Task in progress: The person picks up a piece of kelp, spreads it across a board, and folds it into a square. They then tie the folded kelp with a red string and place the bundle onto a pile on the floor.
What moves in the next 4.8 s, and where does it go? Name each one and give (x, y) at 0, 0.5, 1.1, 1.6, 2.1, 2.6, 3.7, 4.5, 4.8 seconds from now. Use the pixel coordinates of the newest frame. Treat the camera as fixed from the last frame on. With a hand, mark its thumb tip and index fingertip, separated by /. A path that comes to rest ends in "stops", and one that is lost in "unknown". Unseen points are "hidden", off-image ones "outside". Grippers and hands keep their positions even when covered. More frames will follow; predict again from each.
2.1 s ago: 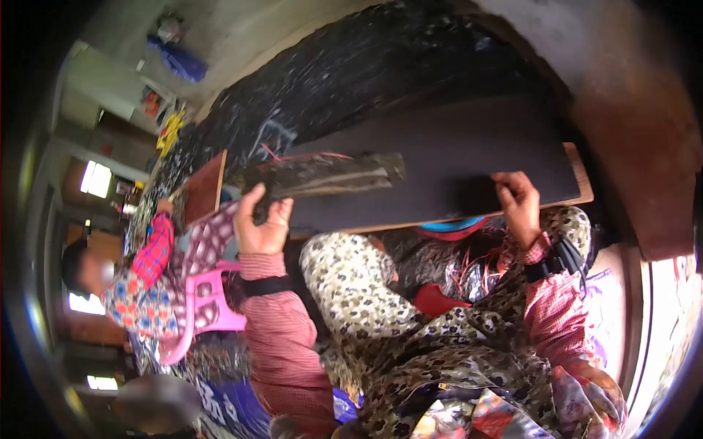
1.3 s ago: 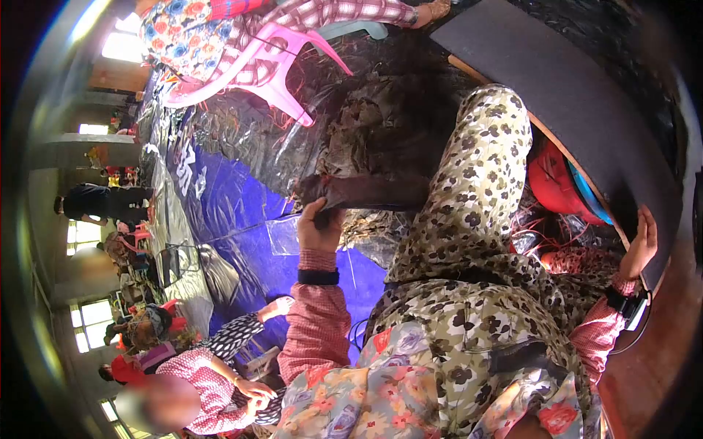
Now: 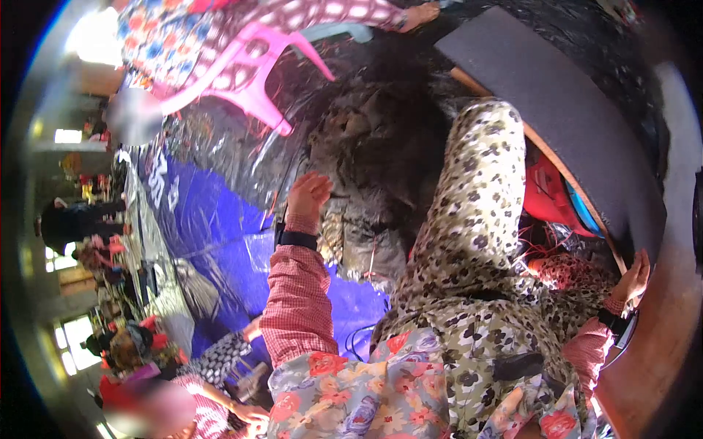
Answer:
long ruffled kelp sheet: hidden (363, 134) (344, 80) outside (624, 170) (630, 154) (667, 202) (648, 173) (642, 212)
left hand: (314, 175)/(316, 172) (384, 145)/(382, 140) (323, 81)/(318, 88) unknown
right hand: (640, 258)/(643, 251) (632, 278)/(636, 271) (634, 267)/(637, 260) (639, 258)/(642, 250) (644, 265)/(647, 256) (624, 254)/(626, 245) unknown

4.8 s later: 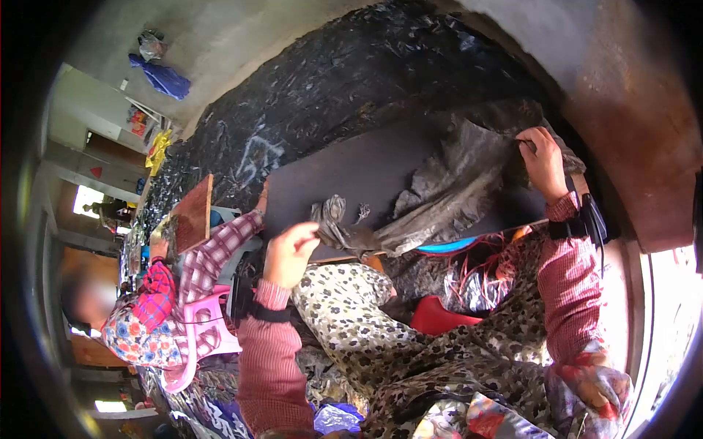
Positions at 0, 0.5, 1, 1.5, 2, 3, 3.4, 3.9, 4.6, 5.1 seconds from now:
long ruffled kelp sheet: (456, 192) (438, 151) (452, 171) (423, 194) (412, 198) (411, 191) (404, 191) (406, 189) (410, 191) (404, 194)
left hand: (317, 247)/(319, 232) (293, 210)/(289, 201) (352, 251)/(353, 235) (397, 259)/(395, 236) (389, 246)/(392, 240) (426, 215)/(429, 200) (454, 235)/(451, 195) (445, 183)/(440, 192) (454, 211)/(451, 189) (462, 235)/(451, 186)
right hand: (524, 145)/(522, 138) (534, 147)/(531, 137) (536, 182)/(531, 169) (576, 162)/(575, 158) (612, 146)/(612, 143) (473, 202)/(472, 198) (500, 217)/(508, 208) (499, 188)/(489, 189) (493, 204)/(494, 204) (476, 223)/(474, 217)

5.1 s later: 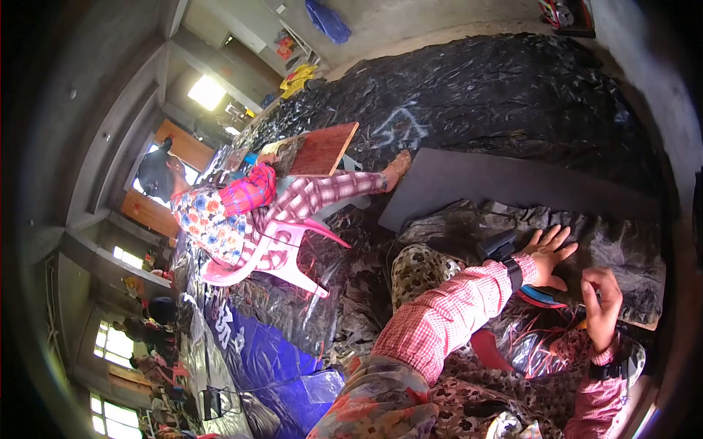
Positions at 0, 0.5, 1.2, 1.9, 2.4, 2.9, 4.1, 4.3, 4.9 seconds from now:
long ruffled kelp sheet: (540, 230) (568, 253) (569, 251) (539, 244) (539, 235) (550, 234) (549, 242) (563, 249) (595, 258)
left hand: (561, 292)/(574, 244) (481, 269)/(490, 232) (498, 260)/(497, 255) (441, 224)/(436, 216) (432, 198)/(432, 192) (462, 232)/(466, 222) (430, 200)/(433, 185) (437, 192)/(438, 184) (520, 271)/(527, 267)
right hand: (584, 286)/(585, 280) (576, 305)/(577, 283) (551, 297)/(554, 276) (562, 289)/(560, 280) (576, 268)/(576, 256) (575, 260)/(577, 254) (556, 284)/(557, 276) (552, 285)/(553, 277) (618, 303)/(624, 292)

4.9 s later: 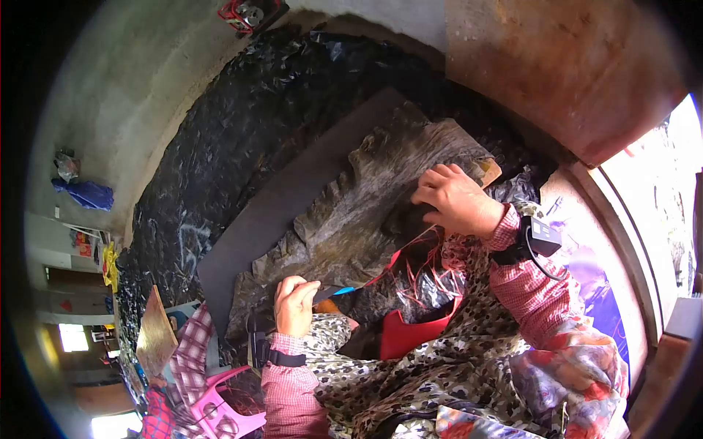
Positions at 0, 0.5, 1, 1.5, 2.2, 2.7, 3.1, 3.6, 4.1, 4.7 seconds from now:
long ruffled kelp sheet: (357, 214) (365, 204) (344, 222) (329, 239) (315, 263) (304, 265) (324, 249) (312, 255) (315, 254) (327, 247)
left hand: (316, 293)/(317, 285) (380, 273)/(379, 245) (360, 298)/(354, 276) (301, 323)/(288, 309) (304, 313)/(301, 306) (330, 308)/(321, 293) (334, 320)/(333, 318) (225, 333)/(221, 330) (234, 308)/(229, 302) (235, 299)/(228, 296)
right hand: (425, 215)/(418, 202) (439, 212)/(439, 201) (461, 147)/(463, 141) (346, 293)/(326, 282) (310, 225)/(312, 213) (322, 218)/(318, 202) (357, 232)/(342, 211) stops

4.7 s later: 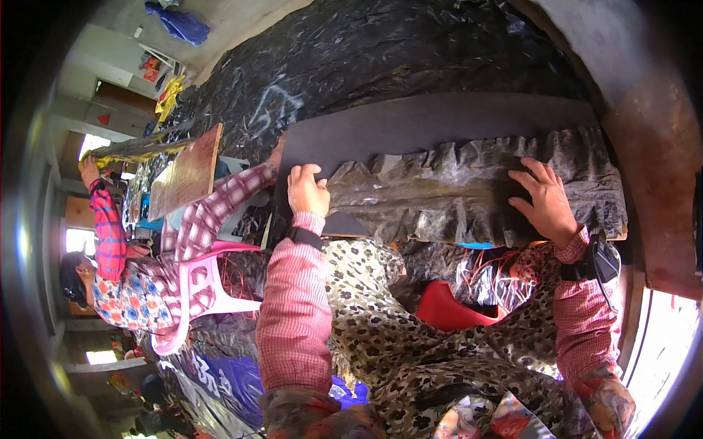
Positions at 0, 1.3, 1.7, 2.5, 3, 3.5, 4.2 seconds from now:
long ruffled kelp sheet: (461, 192) (496, 177) (493, 174) (478, 179) (475, 175) (478, 175) (467, 185)
left hand: (328, 183)/(323, 175) (378, 216)/(389, 203) (383, 237)/(392, 218) (404, 237)/(409, 217) (403, 236)/(409, 224) (402, 223)/(406, 216) (295, 221)/(294, 209)

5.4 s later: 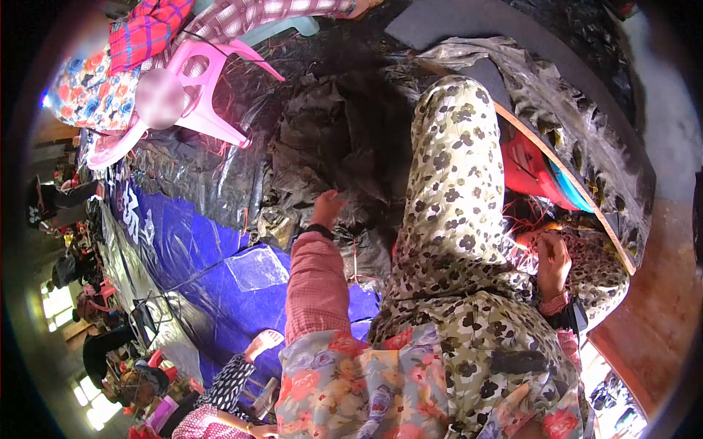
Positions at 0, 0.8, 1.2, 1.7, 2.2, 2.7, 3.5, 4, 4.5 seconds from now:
dark kelp piece: hidden (316, 158) (323, 159) (287, 136) (305, 109) (351, 157) (355, 169) (371, 118) (410, 144)
left hand: (340, 203)/(334, 191) (322, 176)/(328, 182) (341, 191)/(338, 191) (241, 134)/(247, 137) (268, 114)/(268, 116) (350, 145)/(342, 136) (344, 157)/(339, 147) (325, 101)/(315, 80) (430, 175)/(381, 128)
right hand: (541, 242)/(543, 237) (539, 236)/(541, 231) (538, 237)/(539, 232) (539, 235)/(540, 230) (541, 236)/(541, 230) (539, 234)/(539, 229) (536, 232)/(535, 228) (556, 203)/(549, 196) (420, 148)/(407, 141)

